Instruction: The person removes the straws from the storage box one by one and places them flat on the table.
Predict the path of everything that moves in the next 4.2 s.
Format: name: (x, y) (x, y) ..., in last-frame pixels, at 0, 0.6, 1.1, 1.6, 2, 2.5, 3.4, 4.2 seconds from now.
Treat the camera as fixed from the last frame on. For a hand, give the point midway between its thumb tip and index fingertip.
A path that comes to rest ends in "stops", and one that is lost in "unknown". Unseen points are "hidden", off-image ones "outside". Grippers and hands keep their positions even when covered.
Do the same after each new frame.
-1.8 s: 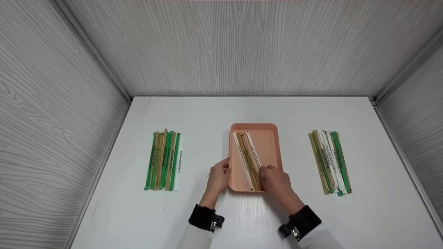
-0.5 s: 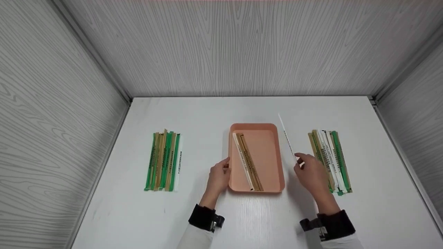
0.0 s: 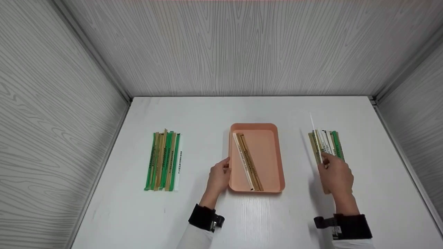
white paper-wrapped straw: (318, 144) (340, 156) (334, 157) stops
brown paper-wrapped straw: (253, 162) (253, 162) (253, 162) (253, 162) (253, 162) (253, 162) (253, 161) (266, 154)
right hand: (319, 156) (339, 165) (335, 166) (295, 160) (267, 164) (253, 171) (255, 171) (266, 162)

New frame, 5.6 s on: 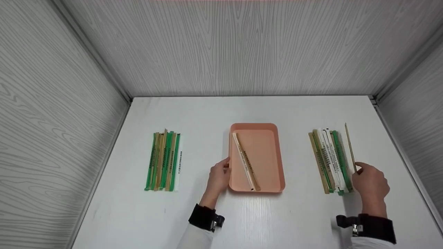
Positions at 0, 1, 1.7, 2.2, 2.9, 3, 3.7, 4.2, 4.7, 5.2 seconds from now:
brown paper-wrapped straw: (248, 162) (248, 162) (248, 162) (248, 162) (253, 158) (254, 158) (258, 159) (269, 154) (306, 146) (331, 157)
right hand: (354, 166) (311, 158) (257, 164) (249, 170) (255, 164) (256, 163) (260, 166) (268, 160) (305, 153) (331, 162)

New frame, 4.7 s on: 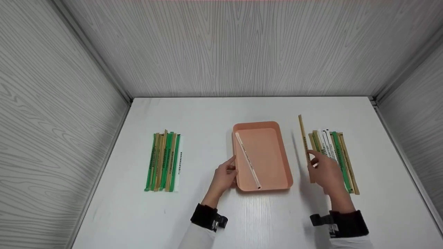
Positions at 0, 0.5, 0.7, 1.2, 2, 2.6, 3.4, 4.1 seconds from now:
brown paper-wrapped straw: (306, 147) (331, 158) (333, 162) stops
white paper-wrapped straw: (248, 160) (248, 160) (248, 160) (248, 160) (248, 160) (250, 160) (255, 160) (262, 153)
right hand: (305, 153) (330, 163) (333, 165) (305, 159) (250, 164) (253, 170) (261, 167) (268, 162)

